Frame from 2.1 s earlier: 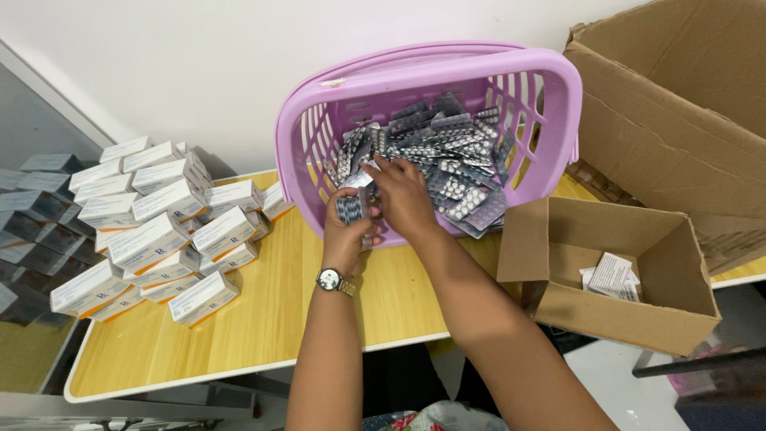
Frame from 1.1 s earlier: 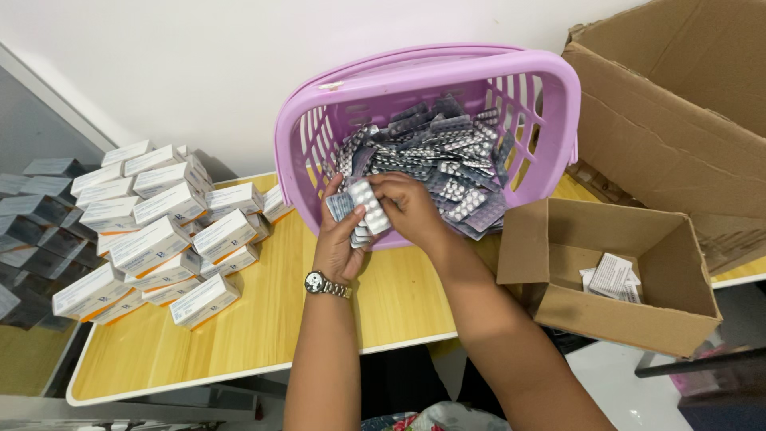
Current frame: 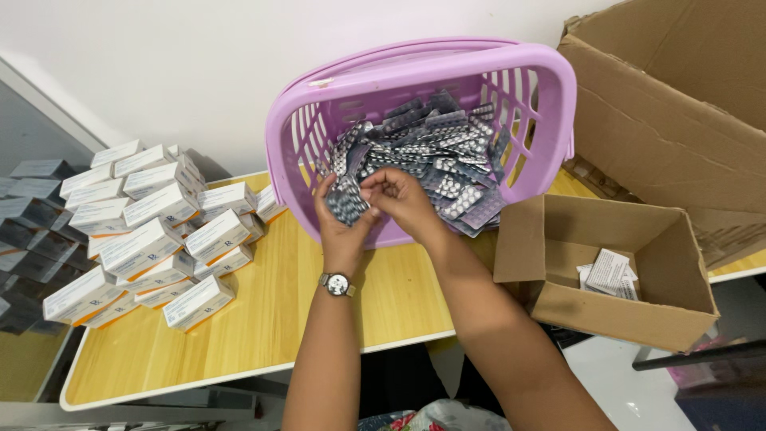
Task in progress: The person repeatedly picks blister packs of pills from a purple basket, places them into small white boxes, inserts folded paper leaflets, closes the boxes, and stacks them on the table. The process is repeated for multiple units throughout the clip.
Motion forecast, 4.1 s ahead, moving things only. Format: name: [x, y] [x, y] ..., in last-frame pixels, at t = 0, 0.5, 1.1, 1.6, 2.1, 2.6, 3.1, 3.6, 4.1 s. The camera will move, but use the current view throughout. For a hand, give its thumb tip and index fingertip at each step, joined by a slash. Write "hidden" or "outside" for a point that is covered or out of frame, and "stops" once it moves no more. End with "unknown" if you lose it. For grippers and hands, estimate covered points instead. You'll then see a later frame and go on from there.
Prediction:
stack of pill blister packs: [348, 202] [372, 204] [374, 208] [364, 205] stops
left hand: [376, 209]/[336, 174] [390, 219]/[358, 178] [390, 222]/[353, 173] [383, 215]/[358, 178] [385, 217]/[363, 179] [385, 216]/[362, 179] [385, 217]/[364, 180] [385, 221]/[363, 180] [390, 227]/[348, 176]
right hand: [364, 193]/[361, 186] [370, 202]/[356, 173] [384, 187]/[359, 172] [376, 193]/[358, 165] [370, 195]/[355, 163] [368, 204]/[352, 167] [364, 211]/[352, 167] [362, 217]/[352, 169] [353, 221]/[348, 175]

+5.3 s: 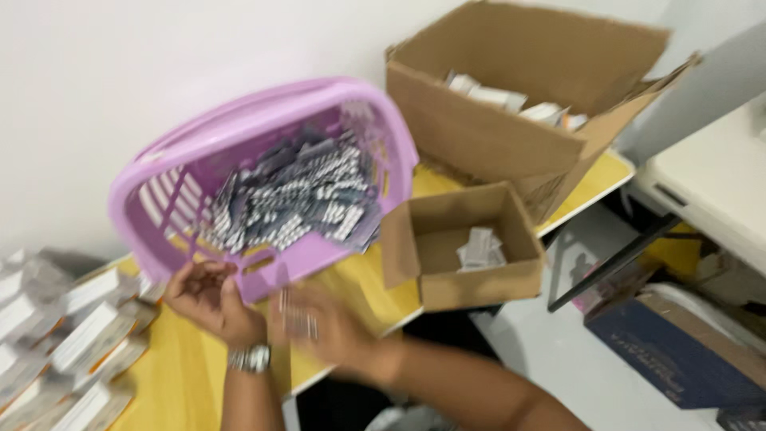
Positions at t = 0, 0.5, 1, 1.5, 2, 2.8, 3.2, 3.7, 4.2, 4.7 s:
stack of pill blister packs: [299, 321] [384, 338] [438, 218] [355, 215] [320, 205] [365, 154] [388, 189] [318, 309] [329, 289] [324, 298]
small white and orange medicine box: hidden hidden hidden hidden hidden [275, 139] [233, 193] [283, 302] [310, 303] [306, 287]
left hand: [231, 278]/[196, 265] [338, 339]/[356, 277] [326, 176]/[342, 163] [286, 223]/[308, 193] [285, 266]/[303, 245] [270, 148]/[286, 112] [173, 197]/[183, 169] [297, 319]/[250, 291] [329, 310]/[292, 287] [319, 311]/[298, 282]
right hand: [277, 332]/[271, 302] [365, 368]/[372, 352] [412, 228]/[410, 186] [343, 225]/[342, 203] [308, 212]/[302, 186] [338, 149]/[351, 130] [367, 198]/[374, 167] [304, 332]/[281, 286] [311, 305]/[300, 274] [308, 321]/[296, 289]

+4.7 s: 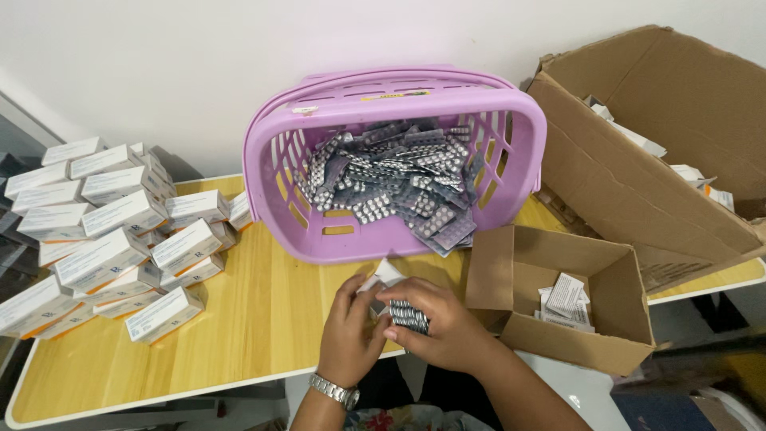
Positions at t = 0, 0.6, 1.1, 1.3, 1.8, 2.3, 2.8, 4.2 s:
stack of pill blister packs: [408, 316] [425, 328] [379, 294] [391, 274] [393, 292] [379, 307] [381, 304] [394, 298]
small white and orange medicine box: [381, 291] [373, 300] [368, 309] [374, 306] [376, 304] [370, 304] [381, 302] [392, 296]
left hand: [387, 318]/[376, 284] [394, 312]/[356, 271] [396, 310]/[344, 279] [400, 306]/[346, 278] [398, 307]/[352, 279] [388, 304]/[352, 281] [402, 310]/[354, 281] [415, 307]/[386, 272]
right hand: [386, 335]/[382, 298] [409, 338]/[400, 310] [362, 302]/[359, 277] [377, 271]/[384, 248] [376, 295]/[383, 274] [360, 315]/[363, 289] [389, 347]/[395, 301] [557, 259]/[565, 252]

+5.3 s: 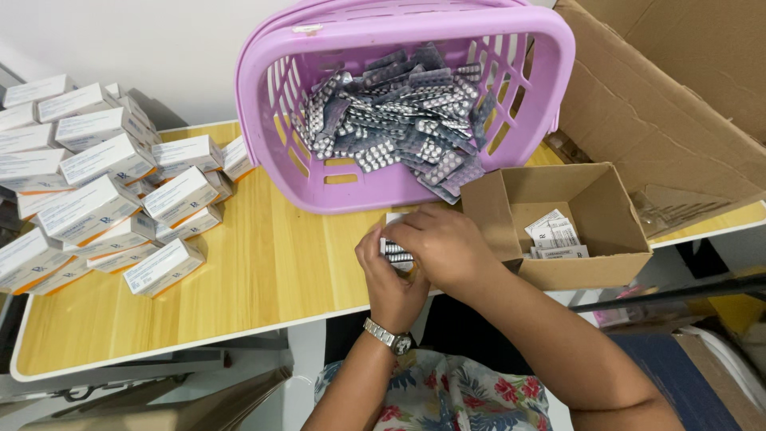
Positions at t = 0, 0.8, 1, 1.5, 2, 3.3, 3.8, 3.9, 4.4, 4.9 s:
small white and orange medicine box: [396, 251] [400, 240] [401, 236] [393, 234] [389, 238] [395, 237] stops
left hand: [426, 258]/[376, 227] [418, 252]/[379, 241] [418, 253]/[384, 239] [396, 255]/[374, 234] [389, 260]/[369, 225] [380, 246]/[379, 236] [382, 250]/[381, 244] [383, 257]/[381, 245] [389, 271]/[377, 247] [384, 264]/[376, 248]
right hand: [404, 249]/[391, 233] [429, 247]/[439, 206] [434, 253]/[443, 223] [413, 238]/[397, 213] [394, 245]/[391, 238] [394, 245]/[396, 240] [396, 244]/[396, 241] [395, 248]/[395, 244] [392, 256]/[393, 250] [395, 259]/[397, 246]

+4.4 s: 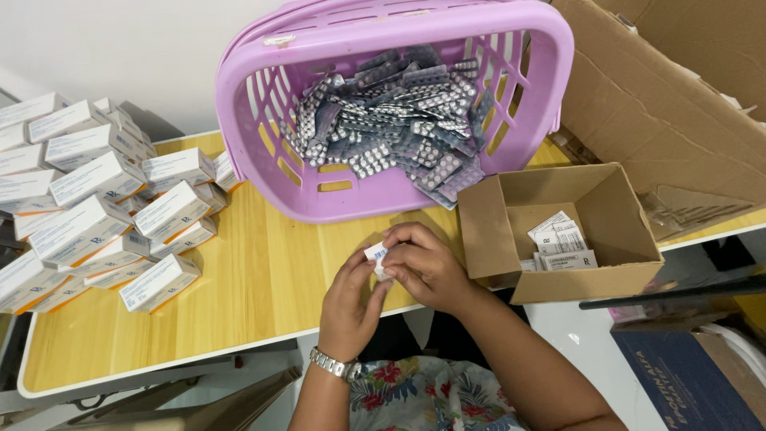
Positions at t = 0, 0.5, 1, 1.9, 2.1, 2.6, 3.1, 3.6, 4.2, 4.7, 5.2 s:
small white and orange medicine box: [379, 259] [382, 254] [383, 257] [135, 279] [134, 272] stops
purple-tinted pill blister pack: hidden hidden hidden hidden hidden hidden [398, 98] [380, 118] stops
left hand: [386, 284]/[372, 260] [381, 277]/[371, 261] [384, 277]/[367, 247] [131, 300]/[131, 271] [285, 286]/[284, 272] [350, 145]/[347, 100] [340, 132]/[344, 134] [324, 144]/[307, 103] [334, 139]/[341, 121] [324, 126]/[332, 103] [340, 166]/[330, 159]
right hand: [387, 270]/[388, 263] [391, 273]/[392, 259] [392, 271]/[395, 256] [360, 303]/[356, 287] [361, 308]/[354, 297] [451, 323]/[455, 318] [403, 291]/[403, 286] [377, 359]/[356, 368] [383, 218]/[357, 218] [371, 160]/[368, 151] [370, 159]/[372, 153]

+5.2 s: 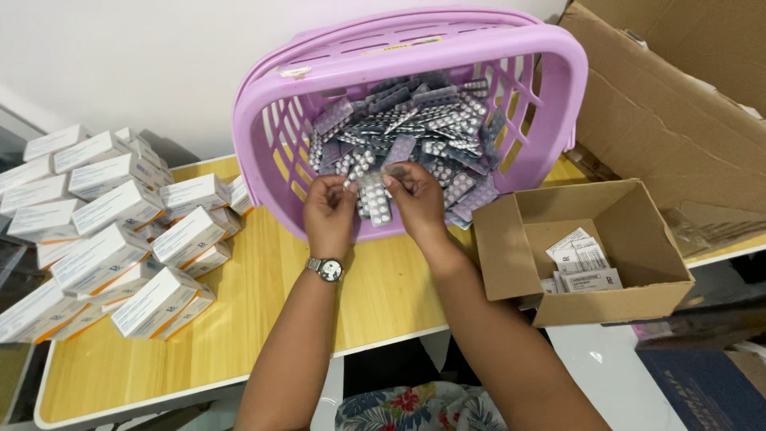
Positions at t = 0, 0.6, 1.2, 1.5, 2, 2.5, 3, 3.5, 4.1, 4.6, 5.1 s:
small bunch of pill blister packs: [348, 184] [352, 191] [336, 220] [344, 217] [342, 220] [330, 209] [331, 210] [333, 210] [336, 208] [350, 225] [334, 218]
single pill blister pack: [381, 178] [390, 177] [386, 181] [382, 185] [373, 193] hidden hidden hidden hidden hidden hidden
single pill blister pack: hidden hidden hidden hidden hidden [386, 202] [391, 198] [367, 186] hidden hidden hidden
left hand: [355, 187]/[346, 181] [340, 195]/[341, 173] [331, 219]/[347, 190] [343, 203]/[354, 169] [341, 190]/[348, 168] [329, 190]/[327, 169] [294, 187]/[333, 177] [311, 189]/[333, 178] [348, 193]/[327, 181] [331, 191]/[355, 198] [303, 181]/[341, 189]
right hand: [385, 179]/[386, 173] [398, 170]/[391, 178] [393, 181]/[398, 161] [391, 183]/[393, 160] [382, 190]/[390, 181] [387, 199]/[388, 181] [396, 201]/[396, 191] [380, 198]/[382, 189] [362, 224]/[371, 218] [374, 202]/[369, 201] [369, 229]/[368, 186]

